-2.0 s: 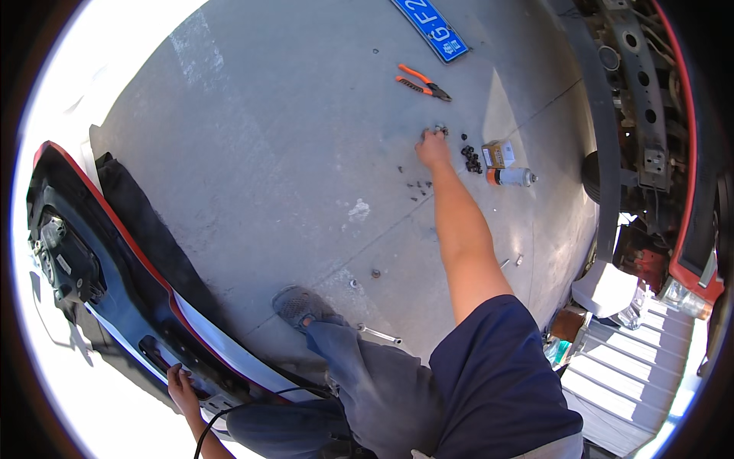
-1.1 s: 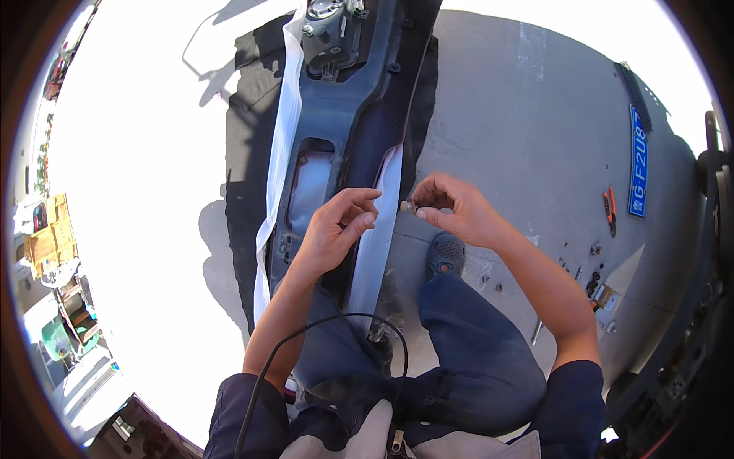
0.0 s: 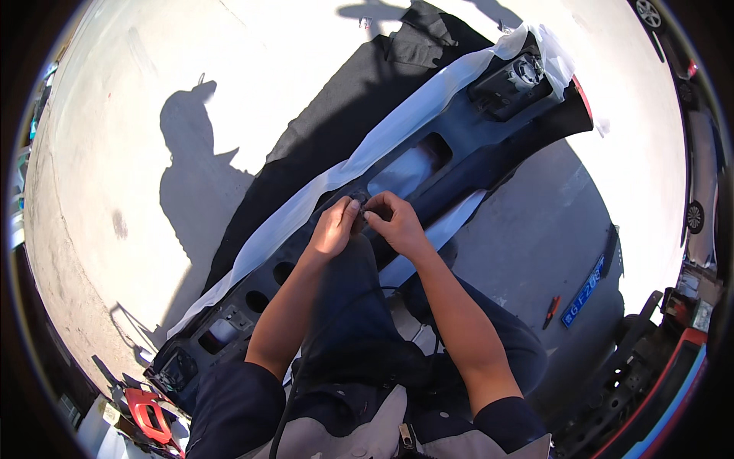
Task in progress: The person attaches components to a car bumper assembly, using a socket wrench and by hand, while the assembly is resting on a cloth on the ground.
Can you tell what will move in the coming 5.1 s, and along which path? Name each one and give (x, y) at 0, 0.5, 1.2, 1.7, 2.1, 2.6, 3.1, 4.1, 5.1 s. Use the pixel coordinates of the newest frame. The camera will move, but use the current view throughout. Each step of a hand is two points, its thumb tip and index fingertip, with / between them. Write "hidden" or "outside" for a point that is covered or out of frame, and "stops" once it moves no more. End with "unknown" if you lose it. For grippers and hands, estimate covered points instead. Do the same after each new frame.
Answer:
car bumper assembly with white protective wrap: (333, 235) (333, 235) (333, 235) (333, 235) (333, 235) (323, 248) (332, 248) stops
small metal bolt with nut: (361, 210) (359, 203) (351, 200) (352, 200) (339, 179) (347, 179) stops
left hand: (357, 203)/(356, 216) (355, 198)/(354, 206) (347, 193)/(347, 209) (342, 199)/(346, 196) (338, 180)/(336, 172) (346, 184)/(343, 176) stops
right hand: (369, 214)/(369, 208) (366, 206)/(365, 201) (358, 203)/(358, 199) (366, 200)/(364, 196) (376, 194)/(377, 190) (368, 198)/(364, 196) (376, 200)/(370, 202) (376, 193)/(369, 195) (372, 194)/(365, 195)

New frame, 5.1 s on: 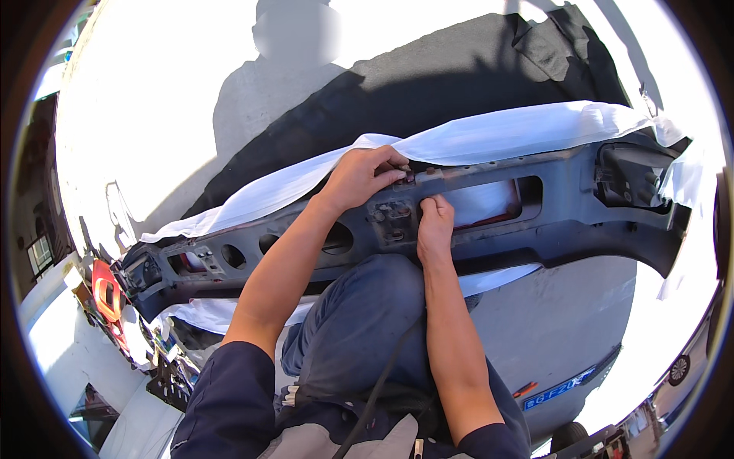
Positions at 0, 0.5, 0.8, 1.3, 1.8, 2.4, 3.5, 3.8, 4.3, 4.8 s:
car bumper assembly with white protective wrap: (350, 235) (356, 235) (360, 237) (361, 237) (359, 237) (348, 237) (306, 241) stops
left hand: (398, 176)/(401, 164) (406, 174)/(403, 163) (399, 174)/(400, 163) (397, 184)/(401, 171) (396, 177)/(405, 168) (404, 178)/(411, 171) (407, 181)/(413, 175) stops
right hand: (422, 200)/(413, 197) (422, 198)/(413, 202) (420, 199)/(411, 199) (422, 195)/(410, 198) (415, 190)/(411, 183) (423, 192)/(425, 180) (432, 191)/(428, 182) (434, 189)/(432, 181) (440, 198)/(439, 187) (442, 192)/(436, 184)

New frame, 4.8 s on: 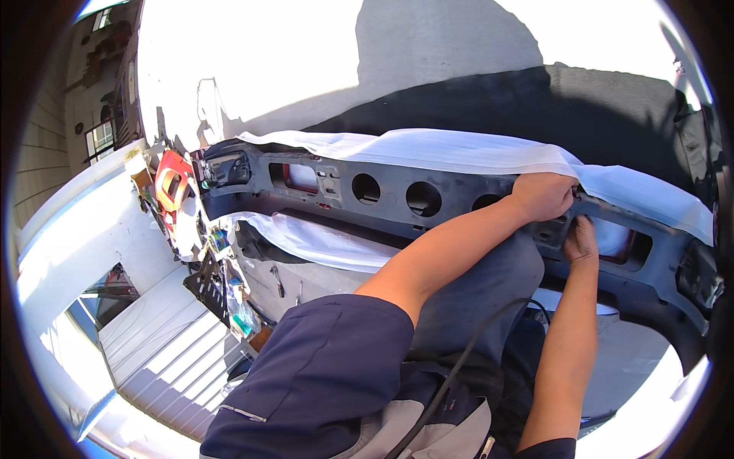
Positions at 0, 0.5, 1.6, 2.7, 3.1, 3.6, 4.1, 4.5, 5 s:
car bumper assembly with white protective wrap: (453, 204) (452, 204) (486, 211) (510, 215) (509, 213) (522, 212) (554, 206) (571, 212) (562, 207)
small metal bolt with nut: (576, 189) (576, 190) (569, 188) (568, 188) (566, 187) (564, 185) (558, 178) stops
left hand: (569, 195)/(571, 188) (569, 194)/(571, 187) (562, 190)/(565, 182) (561, 187)/(565, 178) (560, 188)/(562, 179) (562, 183)/(561, 177) (555, 174)/(554, 169) (558, 177)/(558, 172) unknown
right hand: (573, 206)/(569, 195) (575, 195)/(565, 188) (564, 195)/(555, 187) (563, 194)/(558, 184) (562, 194)/(556, 186) (557, 189)/(550, 182) (547, 178)/(537, 172) stops

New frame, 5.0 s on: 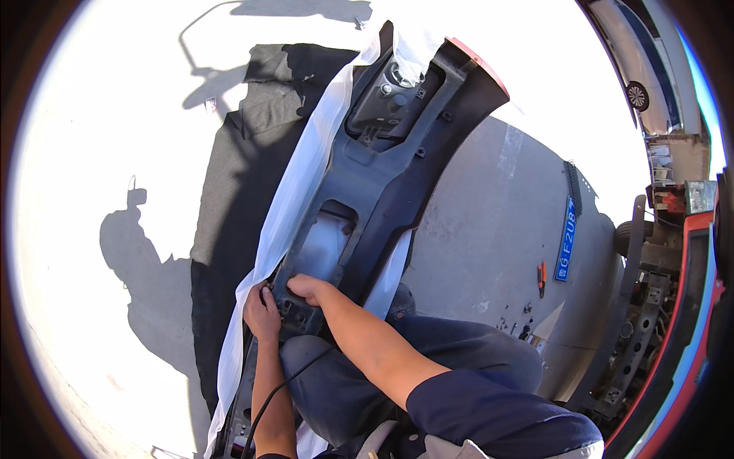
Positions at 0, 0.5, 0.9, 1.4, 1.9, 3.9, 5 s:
car bumper assembly with white protective wrap: (310, 270) (297, 289) (286, 314) (283, 321) (281, 322) (286, 323) (245, 250)
right hand: (280, 283)/(275, 290) (275, 285)/(273, 291) (281, 283)/(277, 287) (281, 286)/(278, 290) (280, 283)/(278, 288) (302, 285)/(301, 282) (525, 357)/(527, 356)

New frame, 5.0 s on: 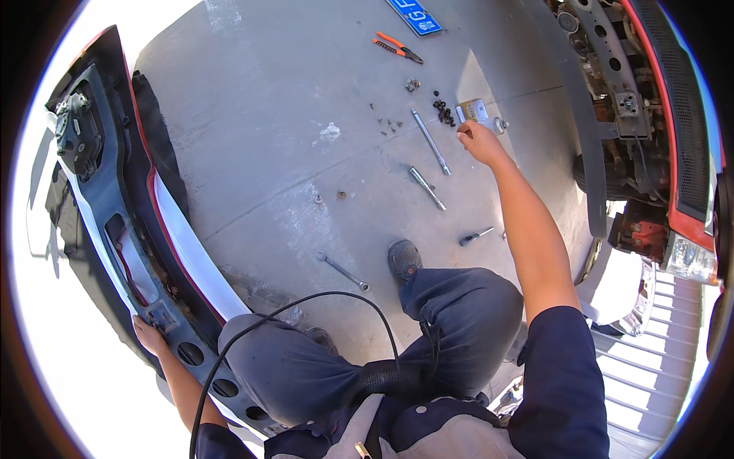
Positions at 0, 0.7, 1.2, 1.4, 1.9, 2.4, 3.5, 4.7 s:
car bumper assembly with white protective wrap: (155, 298) (229, 375) (229, 375) (229, 375) (229, 375) (229, 375) (232, 354) (241, 369)
handful of metal bolts and nuts: (413, 85) (417, 86) (384, 93) (311, 168) (291, 398) (299, 401) (268, 437) (196, 380)
left hand: (137, 315)/(137, 314) (228, 421)/(217, 418) (280, 424)/(271, 422) (308, 435)/(299, 433) (312, 397)/(285, 395) (311, 377)/(295, 375) (224, 390)/(214, 390) (229, 390)/(219, 393)
right hand: (460, 137)/(464, 134) (415, 91)/(415, 80) (384, 91)/(379, 87) (316, 160)/(305, 162) (285, 378)/(284, 378) (302, 372)/(304, 369) (278, 406)/(277, 402) (204, 355)/(206, 356)

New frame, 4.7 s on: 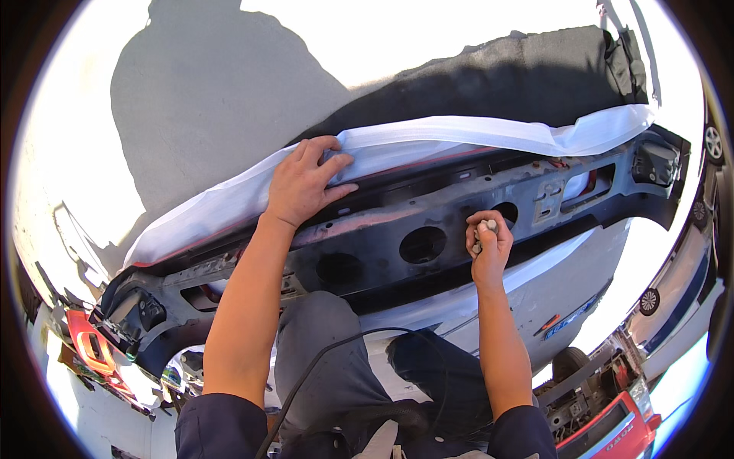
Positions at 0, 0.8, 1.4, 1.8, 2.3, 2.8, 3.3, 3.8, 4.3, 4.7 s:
car bumper assembly with white protective wrap: (407, 235) (384, 181) (424, 243) stops
handful of metal bolts and nuts: (484, 231) (477, 303) (490, 296) (449, 301) (437, 295) (429, 302) (410, 299) (379, 282) (385, 280) (403, 275)
left hand: (348, 184)/(346, 161) (338, 152)/(332, 128) (418, 238)/(429, 224) (447, 303)/(454, 292) (434, 292)/(431, 282) (423, 306)/(434, 289) (410, 309)/(422, 301) (384, 275)/(367, 270) (393, 279)/(373, 276) (397, 272)/(391, 271)
right hand: (480, 224)/(472, 222) (487, 304)/(482, 295) (487, 303)/(492, 291) (447, 310)/(452, 293) (441, 303)/(444, 294) (434, 308)/(440, 300) (415, 294)/(404, 284) (384, 289)/(380, 283) (385, 285)/(386, 277) (402, 280)/(406, 267)

